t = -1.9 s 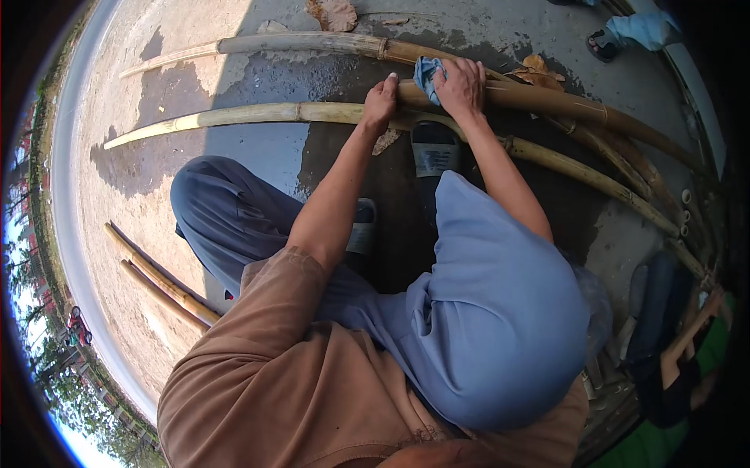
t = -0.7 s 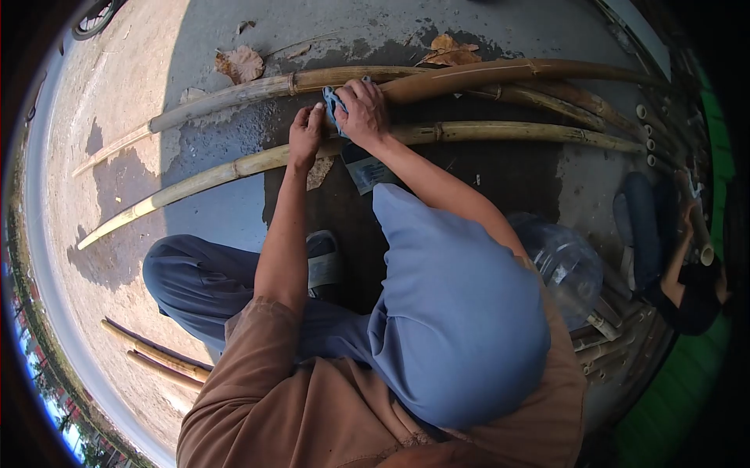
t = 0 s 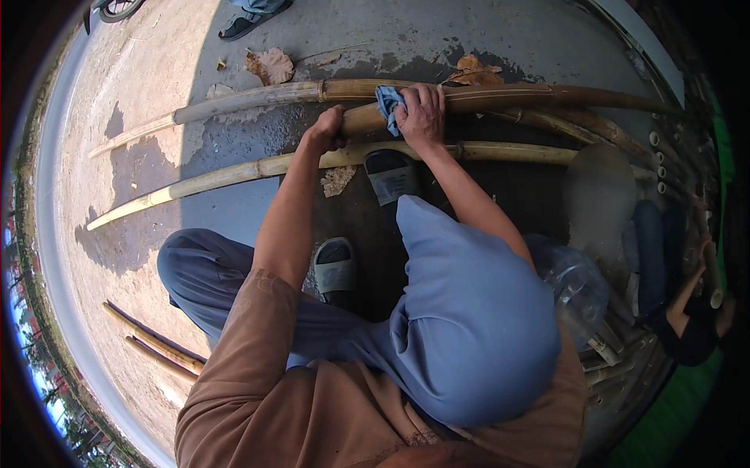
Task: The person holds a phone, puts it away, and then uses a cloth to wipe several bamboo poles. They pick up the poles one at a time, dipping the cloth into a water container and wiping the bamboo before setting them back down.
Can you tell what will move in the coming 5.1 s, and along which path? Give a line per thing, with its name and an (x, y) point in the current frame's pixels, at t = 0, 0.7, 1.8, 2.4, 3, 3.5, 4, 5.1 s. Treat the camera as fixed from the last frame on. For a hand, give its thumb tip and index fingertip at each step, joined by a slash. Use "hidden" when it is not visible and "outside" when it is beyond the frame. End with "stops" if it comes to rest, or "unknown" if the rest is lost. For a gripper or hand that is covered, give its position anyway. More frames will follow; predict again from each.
brown bamboo pole: (510, 96) (520, 94) (518, 103) (529, 104) (504, 107) (535, 115) (524, 111) (517, 112)
light blue cloth: (389, 106) (452, 84) (567, 191) (575, 274) (568, 353) hidden hidden hidden
left hand: (343, 110)/(353, 123) (345, 109)/(356, 127) (352, 108)/(359, 115) (351, 108)/(356, 112) (359, 125)/(353, 116) (364, 147)/(352, 125) stops
right hand: (393, 109)/(398, 93) (450, 87)/(461, 80) (581, 203)/(585, 192) (489, 406)/(512, 375) (561, 381)/(563, 374) (523, 257)/(524, 257) (526, 261)/(527, 259) (544, 286)/(541, 277)

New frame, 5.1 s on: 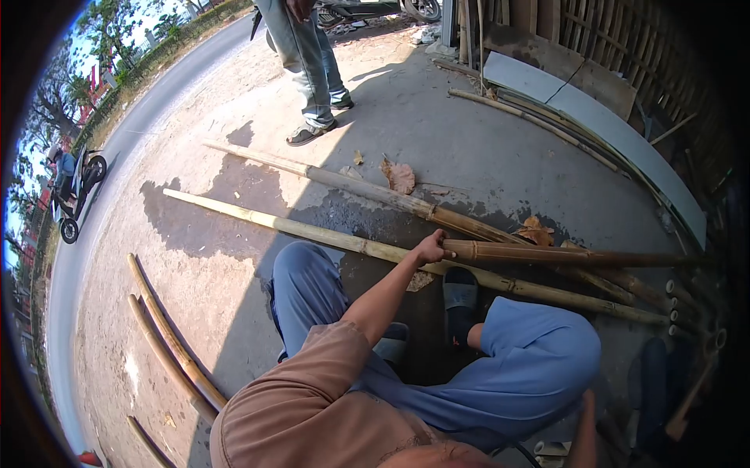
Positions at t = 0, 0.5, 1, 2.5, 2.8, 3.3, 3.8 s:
brown bamboo pole: (557, 255) (575, 263) (579, 264) (575, 250) (567, 255) (567, 256) (555, 251)
blue speckled scouring pad: hidden hidden hidden (548, 244) (495, 245) (497, 239) (510, 241)
left hand: (455, 257)/(448, 239) (455, 261)/(446, 239) (454, 259)/(446, 237) (450, 239)/(448, 241) (448, 240)/(448, 243) (445, 241)/(448, 241) (440, 237)/(444, 236)
right hand: (556, 387)/(554, 384) (556, 394)/(553, 387) (581, 401)/(589, 393) (541, 241)/(551, 239) (498, 243)/(505, 239) (497, 239)/(506, 233) (503, 238)/(508, 234)

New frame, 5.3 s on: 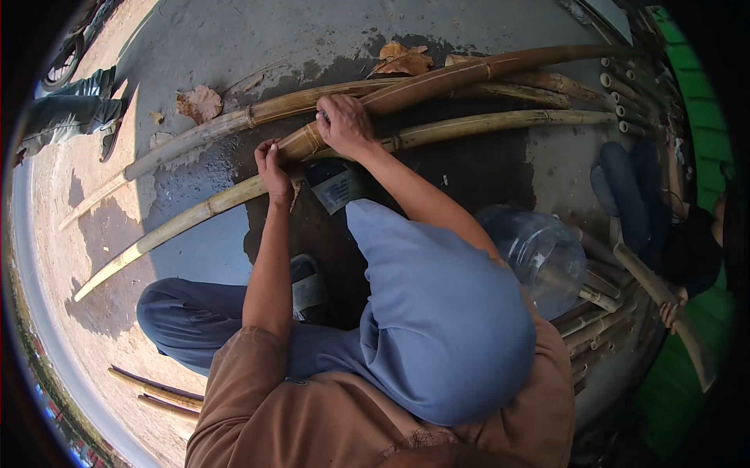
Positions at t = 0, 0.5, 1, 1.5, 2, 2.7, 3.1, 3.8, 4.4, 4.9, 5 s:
brown bamboo pole: (457, 75) (438, 81) (424, 78) (447, 72) (432, 75) (447, 70) (443, 70) (445, 67) (440, 71) (427, 74) (434, 73)
blue speckled scouring pad: (322, 116) (388, 80) (443, 57) (314, 121) (473, 45) (396, 69) (306, 121) (342, 89) (389, 67) (312, 99) (326, 79)
left hand: (269, 145)/(273, 140) (271, 143)/(278, 145) (271, 138)/(282, 147) (268, 141)/(270, 139) (272, 140)/(273, 140) (268, 137)/(275, 143) (270, 133)/(281, 148) (274, 134)/(284, 149) (266, 143)/(286, 150) (257, 141)/(277, 156) (258, 142)/(276, 153)
right hand: (330, 108)/(335, 102) (446, 55)/(451, 51) (434, 54)/(440, 51) (313, 118)/(317, 111) (481, 27)/(486, 30) (391, 67)/(396, 64) (315, 111)/(320, 106) (344, 85)/(350, 83) (382, 68)/(391, 61) (331, 99)/(337, 93) (346, 94)/(352, 88)

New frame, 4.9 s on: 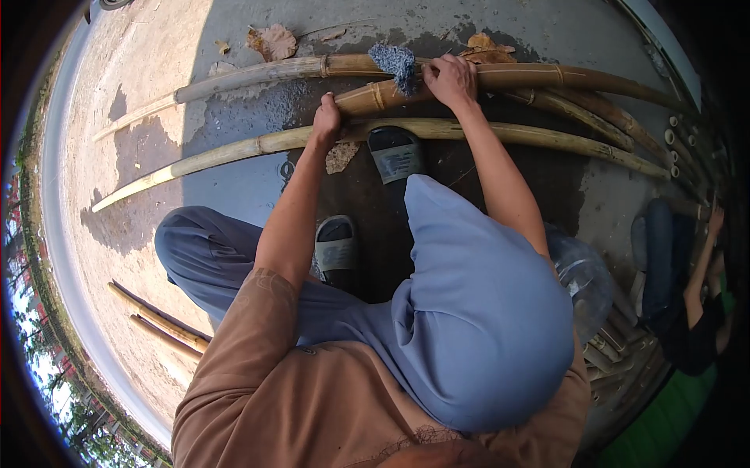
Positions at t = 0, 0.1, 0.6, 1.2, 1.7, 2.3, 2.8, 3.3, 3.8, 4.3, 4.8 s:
brown bamboo pole: (516, 75) (522, 76) (529, 75) (505, 66) (512, 70) (528, 76) (523, 78) (524, 78) (524, 92) (501, 84) (534, 87)
blue speckled scouring pad: (395, 64) (415, 49) (415, 49) (412, 22) outside (467, 83) (416, 76) (367, 89) (376, 99) (524, 67) (489, 71)
left hand: (328, 91)/(345, 112) (329, 92)/(344, 109) (346, 96)/(341, 95) (349, 97)/(337, 94) (349, 96)/(338, 94) (343, 93)/(339, 93) (339, 92)/(347, 111) (349, 92)/(352, 110) (337, 106)/(345, 104) (352, 109)/(350, 97) (323, 101)/(332, 113)
right hand: (416, 70)/(423, 66) (431, 70)/(438, 65) (426, 50)/(431, 44) (433, 22)/(419, 5) outside (467, 91)/(462, 66) (420, 66)/(420, 63) (371, 87)/(376, 82) (379, 96)/(383, 94) (511, 66)/(515, 61) (482, 64)/(487, 61)

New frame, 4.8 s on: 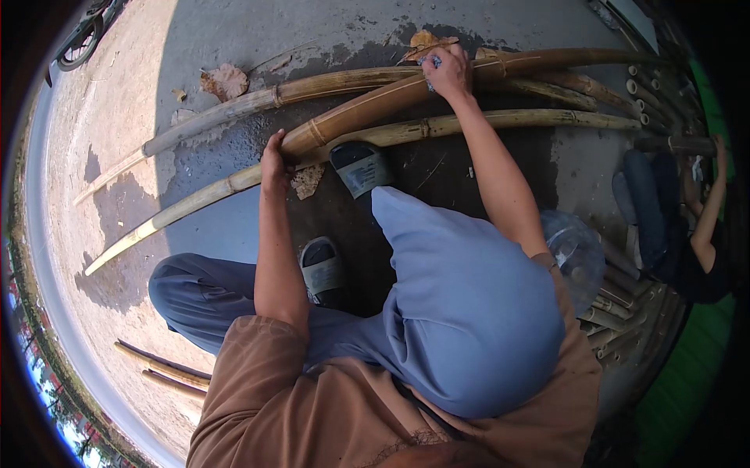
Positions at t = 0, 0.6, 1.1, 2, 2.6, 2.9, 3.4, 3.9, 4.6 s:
brown bamboo pole: (480, 71) (452, 88) (460, 66) (447, 73) (449, 68) (458, 70) (455, 65) (474, 58) (446, 65)
blue speckled scouring pad: (432, 67) (462, 72) (357, 97) (467, 51) (481, 46) (335, 108) (368, 83) (429, 52) (465, 54)
left hand: (280, 131)/(291, 141) (277, 151)/(284, 146) (277, 126)/(289, 135) (294, 126)/(284, 128) (289, 119)/(290, 141) (288, 120)/(293, 146) (278, 135)/(285, 138) (273, 126)/(284, 137) (272, 126)/(281, 139)
right hand: (425, 61)/(430, 57) (454, 62)/(461, 60) (371, 101)/(375, 94) (457, 50)/(463, 47) (473, 47)/(481, 41) (342, 107)/(346, 100) (372, 84)/(377, 78) (420, 53)/(427, 49) (463, 39)/(469, 32)

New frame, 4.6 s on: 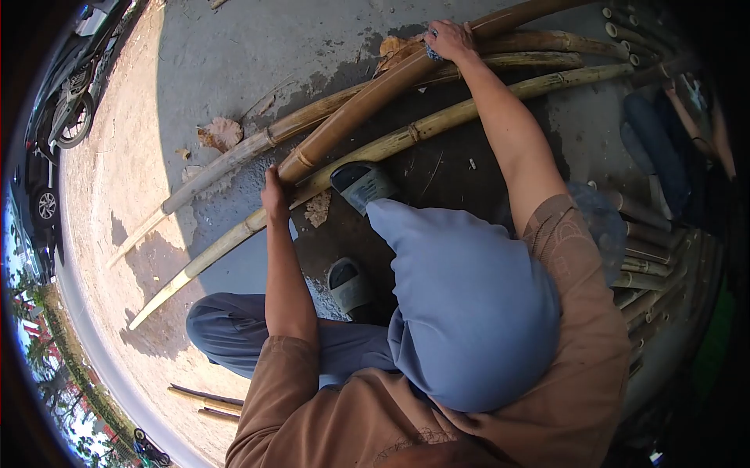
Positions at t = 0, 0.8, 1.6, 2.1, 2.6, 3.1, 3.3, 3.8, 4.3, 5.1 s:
brown bamboo pole: (416, 66) (452, 47) (438, 58) (417, 75) (422, 71) (436, 64) (417, 76) (428, 68) (420, 77) (434, 67)
blue speckled scouring pad: (432, 48) (380, 80) (390, 83) (327, 136) (318, 147) (401, 82) (295, 161) (379, 88) (434, 56) (391, 85)
left hand: (271, 166)/(282, 176) (260, 177)/(268, 183) (262, 185)/(273, 196) (269, 186)/(281, 201) (273, 186)/(283, 193) (271, 182)/(281, 179) (273, 180)/(272, 181) (269, 179)/(273, 177) (270, 175)/(279, 179) (271, 178)/(272, 173)
right hand: (425, 34)/(429, 26) (370, 74)/(378, 66) (382, 73)/(387, 66) (324, 126)/(328, 117) (320, 134)/(323, 122) (391, 68)/(397, 63) (301, 153)/(303, 143) (373, 77)/(379, 69) (416, 50)/(422, 48) (384, 72)/(390, 69)

